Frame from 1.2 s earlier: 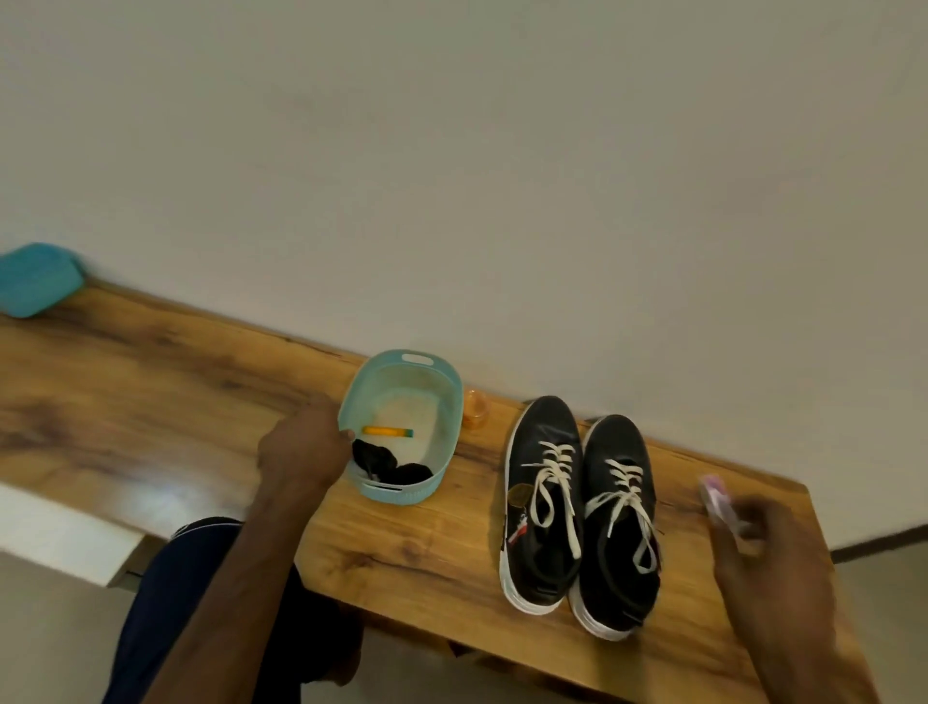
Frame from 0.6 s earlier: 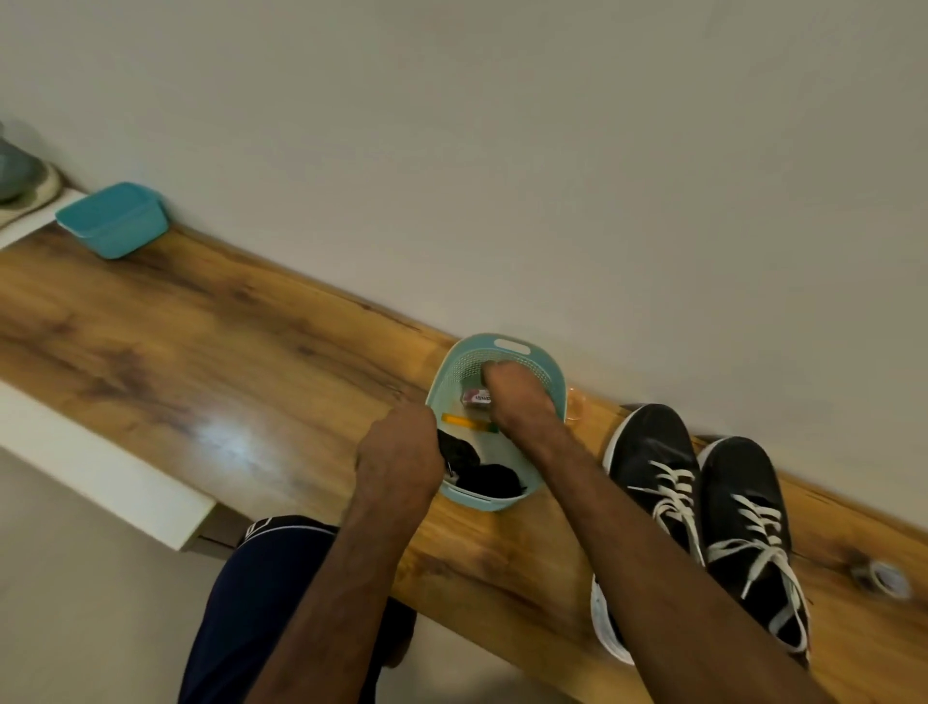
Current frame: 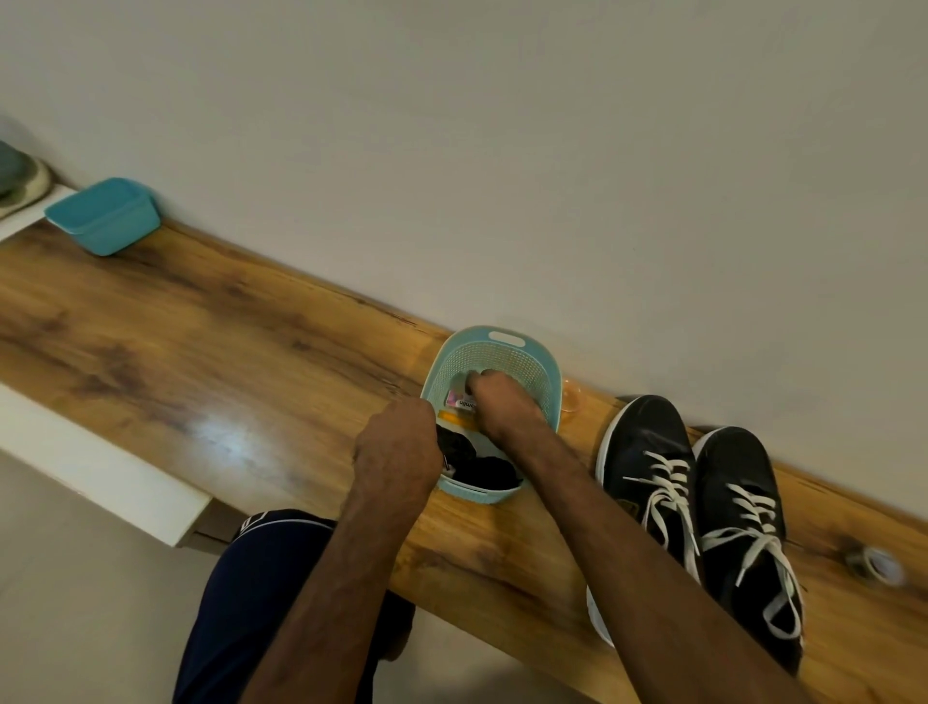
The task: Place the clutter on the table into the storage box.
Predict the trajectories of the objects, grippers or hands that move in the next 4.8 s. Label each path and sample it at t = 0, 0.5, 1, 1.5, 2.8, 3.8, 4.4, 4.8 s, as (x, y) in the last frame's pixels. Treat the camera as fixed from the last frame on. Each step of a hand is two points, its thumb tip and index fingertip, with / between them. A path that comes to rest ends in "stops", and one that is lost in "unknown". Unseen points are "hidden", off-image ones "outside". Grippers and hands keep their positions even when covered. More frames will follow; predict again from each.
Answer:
small clear tape roll: (877, 566) (877, 566) (877, 566) (872, 573) hidden (507, 395) stops
small orange jar: (568, 399) (568, 399) (568, 399) (568, 399) hidden hidden (598, 336) (510, 330)
left hand: (426, 436)/(413, 414) (425, 434)/(413, 410) (503, 414)/(491, 362) (535, 448)/(534, 403) (436, 420)/(419, 383) (425, 427)/(418, 382) (423, 429)/(420, 377) (432, 427)/(421, 373)
right hand: (482, 401)/(474, 385) (483, 407)/(473, 382) (770, 452)/(770, 429) (856, 577)/(875, 562) (509, 380)/(494, 354) (588, 380)/(595, 345) (581, 359)/(622, 317) (491, 346)/(532, 319)

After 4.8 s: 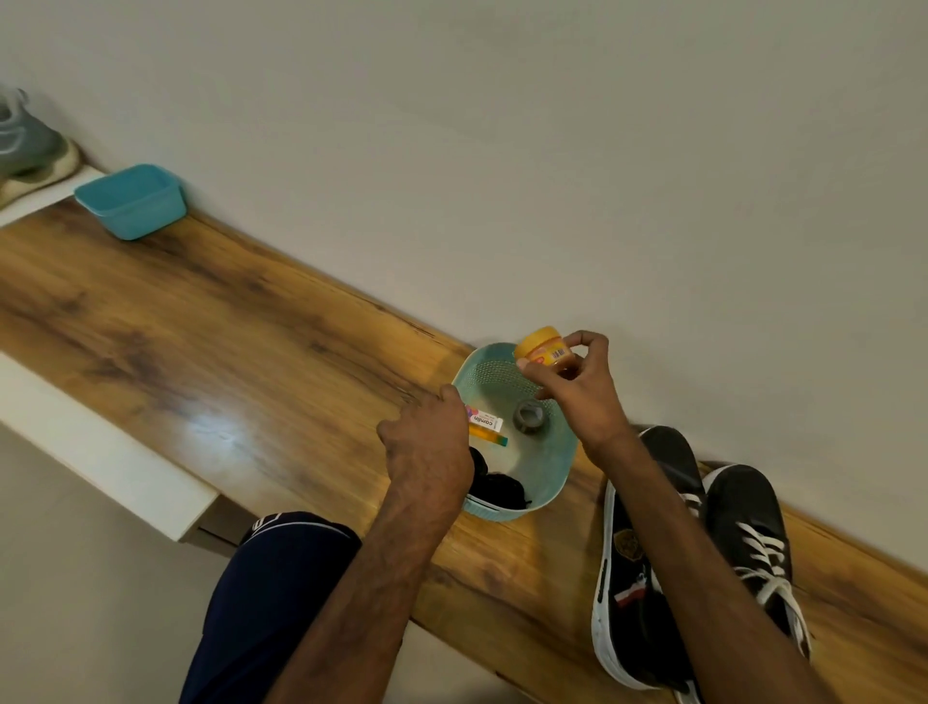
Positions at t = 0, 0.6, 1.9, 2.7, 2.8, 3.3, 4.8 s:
small orange jar: (545, 353) (503, 374) (487, 386) (505, 391) stops
light teal storage basket: (512, 431) (512, 441) (515, 429) (514, 429) (512, 428) (533, 423) (544, 434)
black sneaker with white laces: (754, 578) (754, 578) (754, 578) (754, 578) (754, 578) (754, 578) (750, 613)
left hand: (451, 441)/(444, 386) (505, 370)/(476, 356) (453, 441)/(440, 390) (447, 440)/(443, 388) (448, 441)/(447, 390) (464, 430)/(471, 365) (690, 696)/(638, 584)
right hand: (518, 366)/(559, 342) (490, 404)/(519, 363) (501, 405)/(500, 374) (505, 402)/(513, 387) (526, 411)/(530, 401) (546, 418)/(546, 408) (790, 697)/(775, 656)

